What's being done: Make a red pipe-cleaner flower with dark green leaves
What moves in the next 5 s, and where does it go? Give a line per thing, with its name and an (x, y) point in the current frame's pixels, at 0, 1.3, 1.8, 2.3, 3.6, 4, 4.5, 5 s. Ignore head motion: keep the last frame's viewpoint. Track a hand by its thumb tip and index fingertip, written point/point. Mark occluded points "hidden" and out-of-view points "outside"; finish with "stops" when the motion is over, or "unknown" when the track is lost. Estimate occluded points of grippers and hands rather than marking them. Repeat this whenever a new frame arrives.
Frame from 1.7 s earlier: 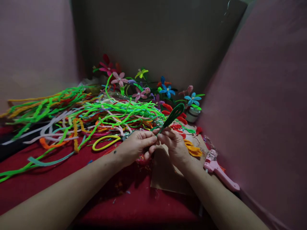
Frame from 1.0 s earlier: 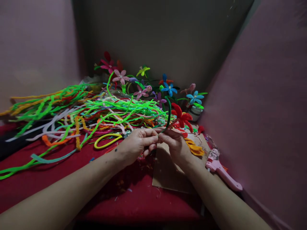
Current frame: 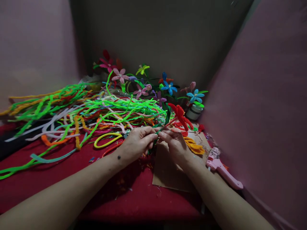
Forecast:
left hand: (158, 135)/(157, 141) (159, 135)/(159, 136) (158, 136)/(160, 137) (157, 135)/(158, 140) (157, 137)/(157, 141) (159, 137)/(157, 143) (162, 135)/(156, 142) (156, 129)/(156, 131)
right hand: (159, 133)/(154, 133) (158, 134)/(156, 133) (159, 134)/(158, 132) (159, 134)/(156, 132) (160, 134)/(159, 132) (160, 133)/(160, 132) (161, 136)/(160, 130) (162, 135)/(161, 133)

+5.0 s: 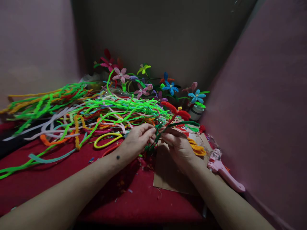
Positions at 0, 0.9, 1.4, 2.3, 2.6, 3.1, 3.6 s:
left hand: (157, 130)/(157, 132) (157, 136)/(157, 138) (161, 135)/(158, 139) (160, 138)/(159, 142) (162, 142)/(157, 146) (160, 139)/(159, 143) (163, 137)/(159, 144)

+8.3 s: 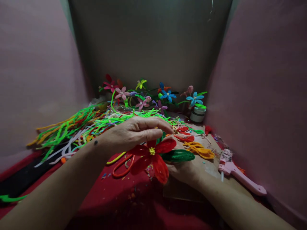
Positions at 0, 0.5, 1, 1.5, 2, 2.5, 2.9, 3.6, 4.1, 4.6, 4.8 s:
red pipe-cleaner flower with dark green leaf: (154, 155) (161, 138) (162, 139) (164, 135) (173, 125) (174, 127) (173, 124) (178, 125) stops
left hand: (165, 138)/(171, 135) (147, 127)/(149, 125) (158, 146)/(158, 142) (163, 139)/(165, 136) (162, 144)/(158, 140) (163, 148)/(165, 148) (165, 144)/(162, 148) (166, 148)/(165, 153) (164, 149)/(165, 152) (166, 149)/(164, 155) (165, 150)/(165, 155)
right hand: (158, 158)/(155, 157) (158, 154)/(163, 165) (160, 153)/(158, 158) (159, 154)/(158, 159) (164, 143)/(165, 141) (165, 143)/(165, 143) (162, 144)/(162, 142) (166, 147)/(161, 138) (163, 146)/(164, 144) (165, 147)/(165, 141) (165, 149)/(164, 144)

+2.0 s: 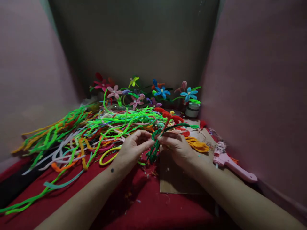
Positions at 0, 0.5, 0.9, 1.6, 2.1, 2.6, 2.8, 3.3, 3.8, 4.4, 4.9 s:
left hand: (156, 141)/(153, 138) (158, 145)/(160, 145) (159, 141)/(157, 145) (160, 145)/(159, 150) (159, 146)/(160, 149) (160, 146)/(159, 152) (159, 147)/(160, 152) (157, 148)/(158, 146) (159, 145)/(157, 151) (157, 145)/(157, 151) (160, 148)/(159, 153)
right hand: (159, 140)/(159, 138) (159, 140)/(160, 140) (156, 142)/(156, 140) (160, 144)/(155, 135) (157, 143)/(158, 141) (159, 144)/(158, 138) (160, 146)/(158, 141) (157, 141)/(158, 137) (157, 142)/(155, 136) (156, 142)/(153, 139) (157, 145)/(156, 140)

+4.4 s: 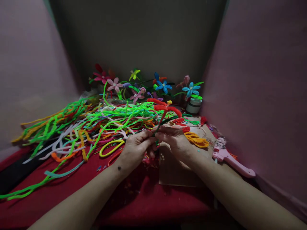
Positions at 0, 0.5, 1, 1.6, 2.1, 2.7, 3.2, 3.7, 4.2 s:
red pipe-cleaner flower with dark green leaf: (165, 112) (164, 112) (170, 111) (214, 87) (151, 56) (144, 104) (140, 110) (134, 106) (133, 105)
small pale yellow thread spool: hidden hidden hidden (193, 112) (136, 98) hidden hidden hidden hidden
left hand: (157, 138)/(157, 144) (160, 141)/(158, 146) (155, 132)/(157, 140) (165, 151)/(164, 149) (146, 134)/(146, 131) (130, 122)/(131, 121) (127, 129)/(131, 128) (129, 125)/(130, 128) (126, 126)/(124, 132)
right hand: (157, 135)/(153, 133) (157, 138)/(156, 134) (160, 132)/(161, 130) (199, 100)/(192, 101) (129, 80)/(126, 82) (132, 118)/(132, 121) (126, 123)/(128, 126) (124, 125)/(126, 124) (125, 125)/(124, 122)

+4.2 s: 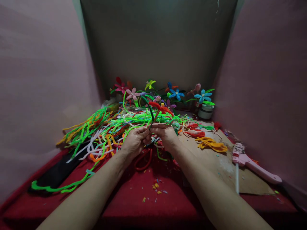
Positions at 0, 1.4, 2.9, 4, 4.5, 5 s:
red pipe-cleaner flower with dark green leaf: (157, 111) (156, 112) (147, 126) (150, 122) (152, 125) (150, 127)
left hand: (152, 129)/(150, 135) (150, 127)/(148, 124) (137, 121)/(135, 125) (134, 117)/(139, 128) (151, 140)/(151, 143) (124, 117)/(124, 115)
right hand: (150, 129)/(149, 127) (149, 129)/(149, 128) (145, 135)/(142, 135) unknown

